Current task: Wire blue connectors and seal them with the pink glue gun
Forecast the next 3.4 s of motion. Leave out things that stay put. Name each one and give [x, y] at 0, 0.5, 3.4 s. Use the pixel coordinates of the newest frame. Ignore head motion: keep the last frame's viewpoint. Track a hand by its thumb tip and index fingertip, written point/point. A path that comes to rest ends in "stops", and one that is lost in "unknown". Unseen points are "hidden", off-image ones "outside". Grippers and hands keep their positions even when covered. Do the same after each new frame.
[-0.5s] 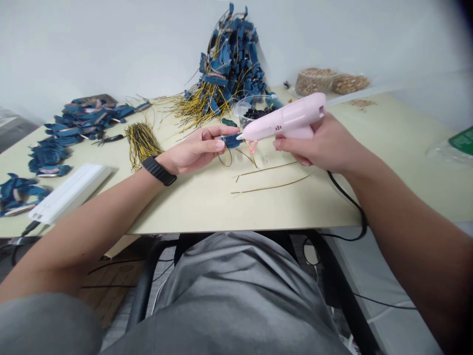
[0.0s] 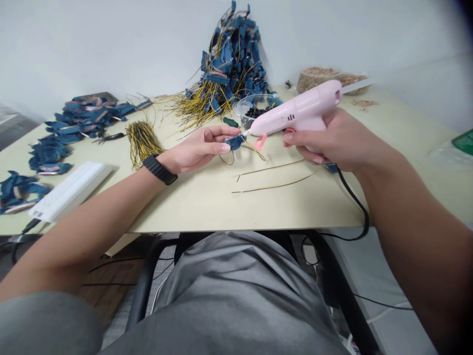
pink glue gun: [302, 110] [289, 121] [390, 105]
blue connector with yellow and black wires: [235, 142] [236, 145] [214, 116]
left hand: [232, 151]/[241, 134] [238, 155]/[245, 137] [206, 118]/[219, 106]
right hand: [279, 143]/[292, 142] [267, 149]/[291, 155] [358, 162]/[380, 153]

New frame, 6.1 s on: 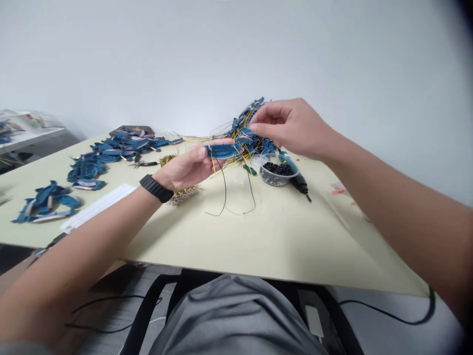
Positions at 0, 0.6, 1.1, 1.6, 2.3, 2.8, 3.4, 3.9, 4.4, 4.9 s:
blue connector with yellow and black wires: [222, 151] [234, 121] [278, 163] [307, 190] [316, 202] [314, 205] [315, 200] [324, 198] [320, 212] [325, 221]
left hand: [210, 145]/[232, 144] [210, 104]/[246, 112] [268, 149]/[283, 156] [302, 181]/[312, 191] [316, 191]/[316, 199] [311, 197]/[315, 198] [314, 189]/[321, 198] [320, 193]/[297, 184] [336, 228]/[305, 201] [340, 234]/[312, 207]
right hand: [251, 131]/[253, 133] [263, 169]/[248, 173] [242, 199]/[227, 204] [257, 220]/[258, 212] [325, 193]/[323, 194] [319, 201]/[324, 206] [321, 198]/[334, 207] [326, 195]/[334, 200] [321, 207]/[324, 211] [326, 213]/[329, 218]

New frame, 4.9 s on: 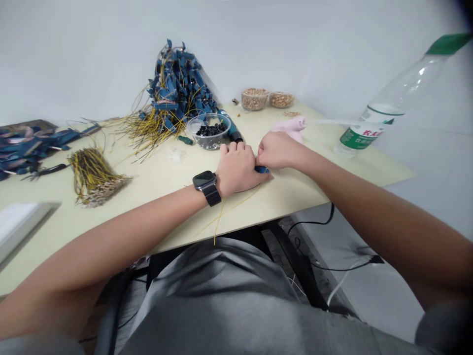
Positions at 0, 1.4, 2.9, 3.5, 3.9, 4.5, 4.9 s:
left hand: [272, 176]/[250, 160] [260, 190]/[256, 163] [251, 177]/[253, 176] [249, 177]/[255, 180] [248, 178]/[252, 182] stops
right hand: [261, 161]/[263, 165] [263, 177]/[262, 179] [264, 178]/[260, 183] stops

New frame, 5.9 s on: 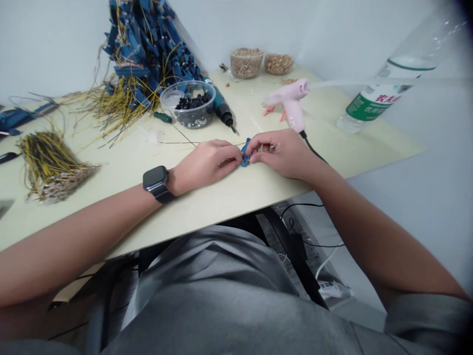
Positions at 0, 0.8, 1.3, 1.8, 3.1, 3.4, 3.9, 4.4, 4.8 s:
blue connector with yellow and black wires: [245, 153] [245, 155] [243, 158] [217, 163] [195, 152] [195, 151] [195, 154] stops
left hand: [237, 161]/[240, 166] [236, 161]/[239, 163] [235, 163]/[238, 165] [211, 168]/[213, 170] [188, 164]/[192, 166] stops
right hand: [251, 159]/[246, 159] [250, 162]/[249, 159] [248, 162]/[245, 160] [223, 166]/[219, 165] [194, 175]/[183, 143] [194, 171]/[185, 141] [196, 168]/[194, 152] [195, 169]/[197, 153] [198, 167]/[197, 154]

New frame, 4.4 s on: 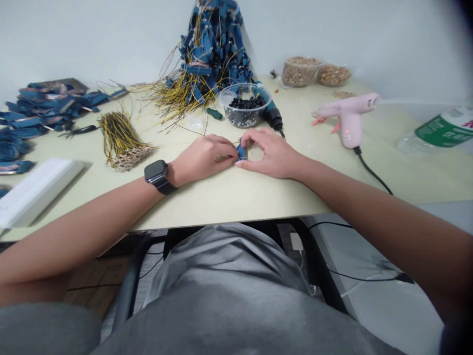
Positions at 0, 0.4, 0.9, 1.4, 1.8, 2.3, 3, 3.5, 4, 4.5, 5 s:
left hand: [235, 159]/[237, 162] [234, 158]/[237, 163] [235, 159]/[237, 162] [234, 160]/[237, 163] [237, 164]/[237, 164] [239, 162]/[236, 161] [240, 162]/[237, 160] [240, 163]/[236, 160] [246, 164]/[236, 161] [241, 164]/[237, 164] [238, 165]/[233, 169]
right hand: [238, 165]/[242, 151] [243, 164]/[242, 151] [241, 160]/[241, 151] [240, 161]/[241, 151] [242, 161]/[241, 151] [241, 161]/[241, 151] [243, 162]/[240, 137] stops

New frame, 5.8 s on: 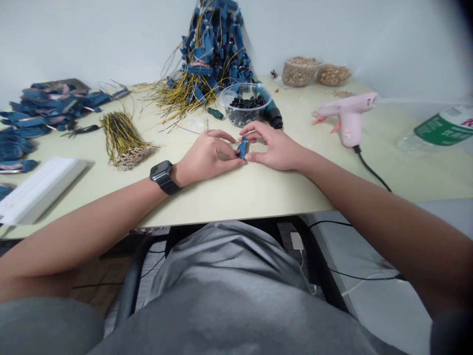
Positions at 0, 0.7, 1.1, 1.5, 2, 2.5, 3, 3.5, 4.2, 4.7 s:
right hand: [245, 161]/[240, 139] [244, 161]/[239, 138] [245, 160]/[240, 139] [245, 160]/[238, 139] [244, 160]/[237, 138] [244, 161]/[237, 139] [244, 161]/[237, 139] [244, 161]/[236, 139] [245, 161]/[237, 138] [245, 152]/[237, 154]

